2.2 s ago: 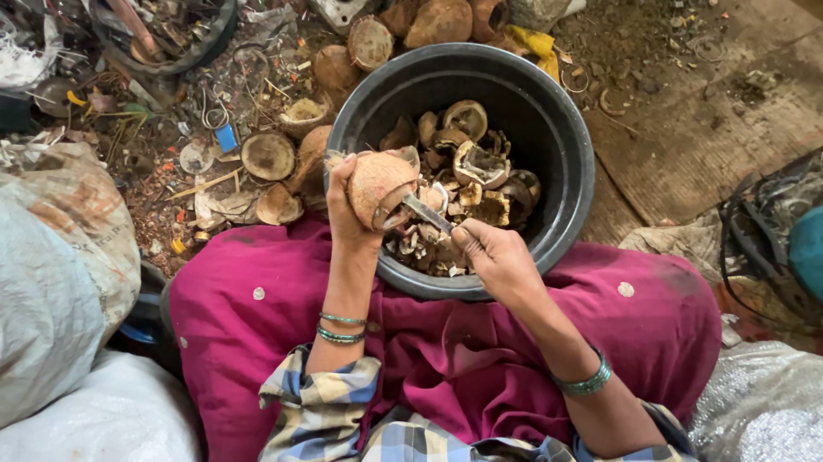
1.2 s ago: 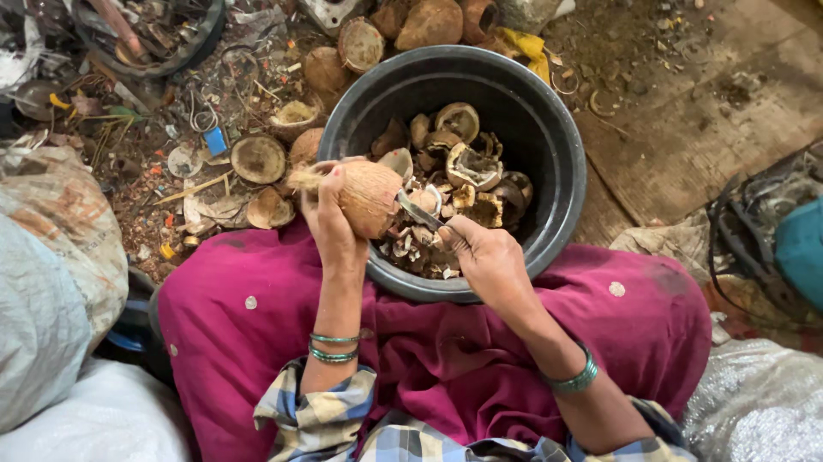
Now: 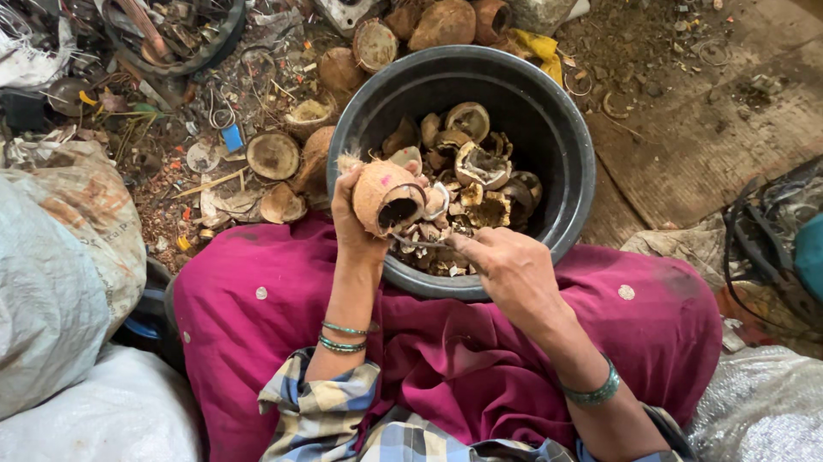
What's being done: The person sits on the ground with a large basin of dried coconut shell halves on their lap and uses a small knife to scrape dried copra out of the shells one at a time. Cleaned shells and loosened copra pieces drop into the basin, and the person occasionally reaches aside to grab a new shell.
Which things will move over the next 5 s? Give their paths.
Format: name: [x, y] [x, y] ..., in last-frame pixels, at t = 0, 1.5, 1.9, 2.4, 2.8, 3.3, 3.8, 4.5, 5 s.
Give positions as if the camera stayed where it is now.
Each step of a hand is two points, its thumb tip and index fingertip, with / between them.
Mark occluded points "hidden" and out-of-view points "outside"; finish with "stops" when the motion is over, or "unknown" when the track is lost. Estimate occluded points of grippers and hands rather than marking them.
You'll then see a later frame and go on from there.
hollow brown coconut shell: [388, 198] [409, 211] [402, 208] [382, 192] [407, 212] [396, 208] [402, 213] [388, 200] [410, 224]
small metal knife: [427, 244] [444, 252] [437, 244] [423, 240] [435, 256] [428, 257] [427, 257] [420, 242] [428, 263]
left hand: [353, 169]/[389, 160] [391, 172]/[412, 169] [379, 170]/[400, 166] [352, 166]/[376, 157] [387, 172]/[411, 170] [376, 171]/[397, 168] [386, 173]/[407, 172] [363, 168]/[389, 162] [407, 180]/[426, 186]
right hand: [478, 257]/[450, 234] [481, 263]/[461, 239] [462, 261]/[448, 239] [462, 260]/[444, 244] [467, 269]/[453, 248] [472, 270]/[450, 249] [472, 270]/[449, 247] [459, 262]/[440, 243] [460, 274]/[449, 254]

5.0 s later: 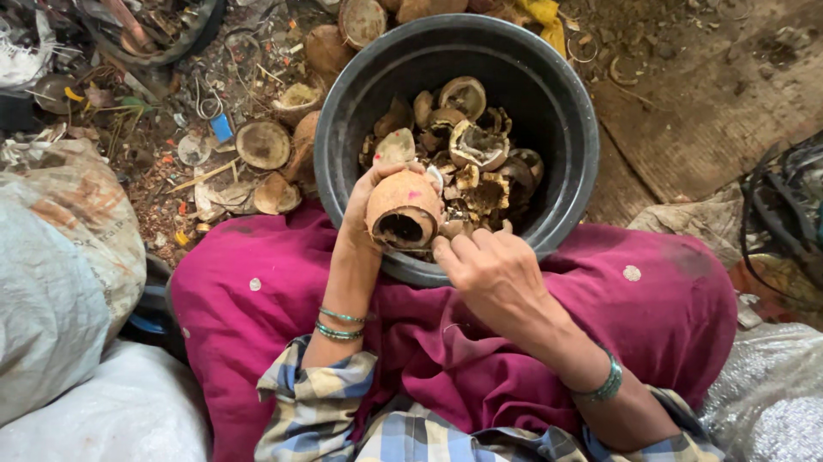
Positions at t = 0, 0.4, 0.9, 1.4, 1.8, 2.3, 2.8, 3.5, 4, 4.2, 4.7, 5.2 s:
hollow brown coconut shell: [404, 210] [393, 190] [391, 192] [407, 211] [403, 202] [380, 167] [378, 164] [439, 205] [499, 163] [542, 146] [549, 121] [538, 117]
small metal knife: [422, 252] [412, 224] [428, 235] [424, 253] [409, 242] [397, 219] [405, 218] [465, 172] [555, 140] [604, 122] [609, 96] [593, 100]
left hand: [399, 164]/[419, 169] [368, 161]/[390, 153] [366, 157]/[387, 151] [400, 164]/[420, 169] [387, 161]/[410, 159] [342, 147]/[358, 133] [337, 147]/[353, 131] [407, 171]/[438, 165] [433, 183]/[427, 159] [451, 229]/[456, 223] [504, 225]/[493, 225] [503, 205]/[493, 206]
right hand: [456, 262]/[443, 241] [441, 243]/[428, 223] [477, 249]/[454, 237] [465, 262]/[447, 244] [443, 263]/[430, 244] [436, 236]/[420, 226] [441, 237]/[432, 232] [454, 213]/[466, 174] [529, 168]/[519, 163] [570, 147]/[556, 154] [580, 131]/[570, 134] [556, 118]/[551, 113]

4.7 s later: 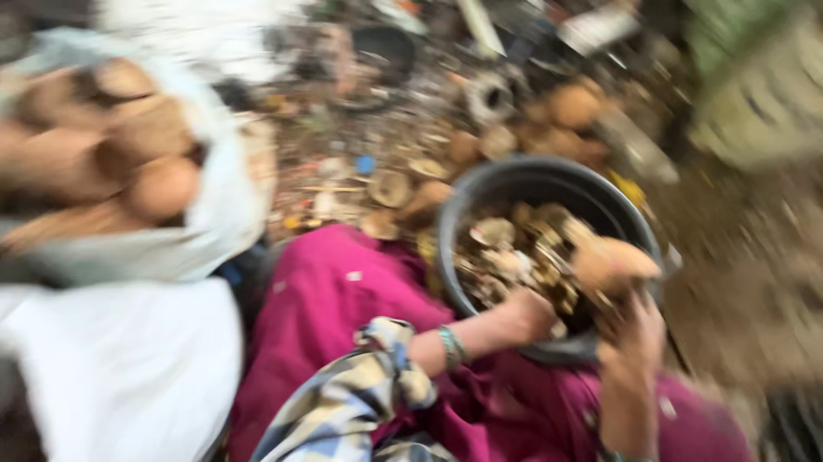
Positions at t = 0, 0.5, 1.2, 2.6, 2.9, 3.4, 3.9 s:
hollow brown coconut shell: [613, 267] [605, 260] [607, 251] [563, 272] [566, 277] stops
small metal knife: [666, 267] [653, 265] [647, 259] [606, 280] [611, 281] [618, 281] [619, 281]
left hand: [546, 335]/[535, 331] [553, 316]/[544, 313] [213, 139]/[218, 139] [537, 269]/[578, 116] [609, 306]/[655, 164] [590, 304]/[623, 190] [538, 268]/[561, 188]
right hand: [637, 283]/[627, 284] [620, 266]/[615, 262] [612, 238]/[608, 233] [582, 283]/[578, 283] [583, 287]/[581, 284] [590, 291]/[585, 290] [590, 295]/[586, 290]

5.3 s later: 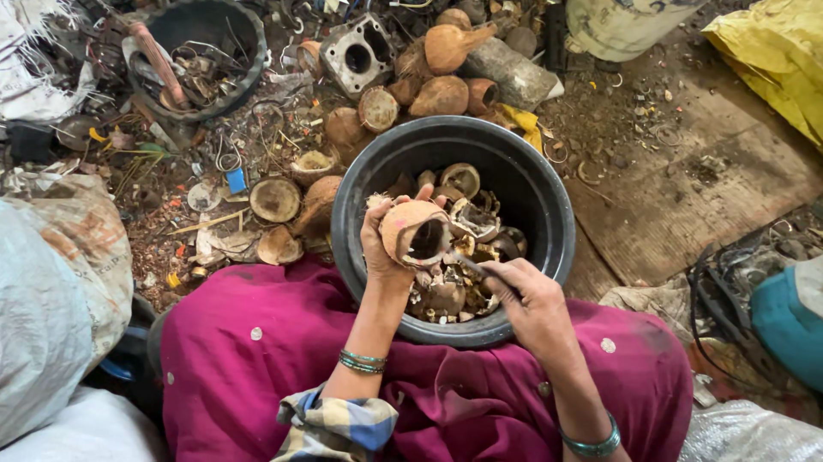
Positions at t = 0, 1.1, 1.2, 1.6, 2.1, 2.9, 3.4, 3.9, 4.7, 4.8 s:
hollow brown coconut shell: [415, 234] [407, 226] [410, 230] [423, 241] [430, 250] [407, 228] [416, 230] [437, 247] [416, 242] [420, 243]
small metal knife: [476, 268] [443, 277] [442, 276] [446, 280] [449, 282] [439, 250] [434, 268] [453, 284] [434, 279] [434, 280]
left hand: [384, 206]/[399, 203] [366, 197]/[403, 197] [374, 197]/[396, 196] [398, 206]/[414, 203] [402, 207]/[427, 209] [378, 200]/[391, 194] [394, 197]/[406, 194] [421, 209]/[435, 210] [395, 202]/[406, 203] [401, 206]/[414, 207]
right hand: [489, 283]/[486, 263] [474, 294]/[461, 272] [473, 296]/[460, 273] [482, 299]/[466, 275] [478, 301]/[464, 279] [452, 282]/[440, 262] [452, 284]/[452, 276] [476, 300]/[471, 295] [468, 300]/[448, 289] [471, 301]/[453, 291]

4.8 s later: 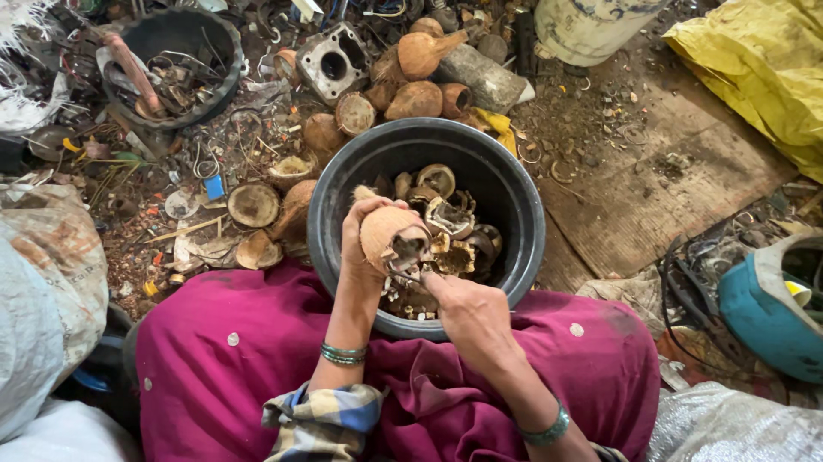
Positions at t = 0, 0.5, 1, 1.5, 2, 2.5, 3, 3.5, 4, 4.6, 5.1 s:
hollow brown coconut shell: [395, 240] [382, 237] [385, 240] [392, 241] [371, 229] [368, 229] [385, 240] [397, 251] [427, 227] [433, 238] [420, 235]
small metal knife: [409, 275] [417, 283] [411, 285] [414, 283] [406, 273] [411, 283] [414, 281] [391, 286] stops
left hand: [375, 204]/[388, 205] [363, 201]/[373, 202] [369, 202]/[378, 205] [374, 203]/[387, 203] [346, 196]/[356, 194] [344, 197]/[353, 197] [366, 202]/[376, 203] [387, 212]/[402, 217] [384, 209]/[415, 202] [419, 217]/[426, 194] [410, 210]/[414, 191]
right hand: [446, 293]/[428, 285] [455, 301]/[443, 288] [442, 298]/[433, 291] [449, 296]/[438, 289] [445, 292]/[431, 285] [443, 297]/[439, 293] [408, 291]/[409, 266] [394, 291]/[398, 278] [422, 262]/[428, 253] [410, 278]/[415, 266] [408, 276]/[418, 268]

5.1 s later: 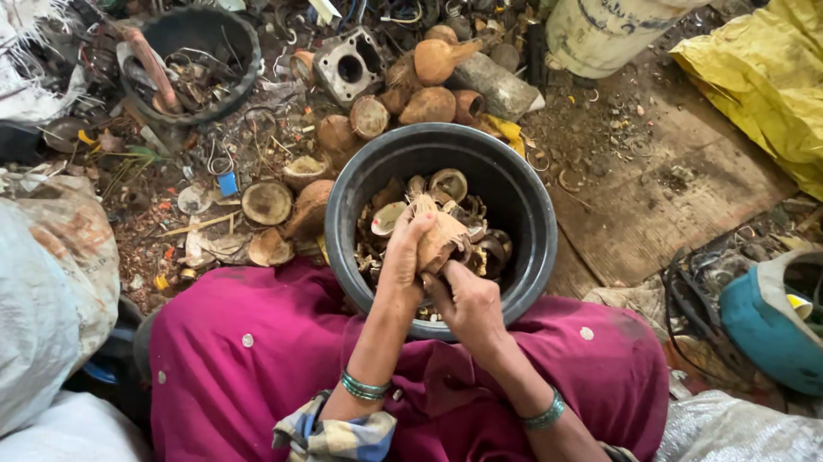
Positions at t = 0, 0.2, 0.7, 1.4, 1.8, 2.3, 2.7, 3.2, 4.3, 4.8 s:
hollow brown coconut shell: [438, 239] [451, 252] [442, 259] [443, 288] [418, 246] [385, 206] [398, 194] [351, 185] [568, 56] outside
tuft of coconut husk fibre: hidden hidden hidden hidden hidden hidden outside [115, 401] hidden hidden
left hand: [429, 215]/[432, 196] [440, 227]/[440, 211] [426, 224]/[446, 225] [404, 225]/[454, 240] [413, 283]/[399, 199] [366, 204]/[379, 189] [389, 189]/[390, 173] [355, 181]/[377, 167] [379, 217]/[394, 199] [384, 225]/[402, 215]
right hand: [427, 279]/[436, 272] [435, 284]/[446, 276] [434, 300]/[441, 293] [458, 291]/[450, 262] [427, 288]/[422, 279] [507, 200]/[512, 190] [222, 39]/[190, 10] [307, 182]/[285, 141] [600, 55]/[561, 42] outside

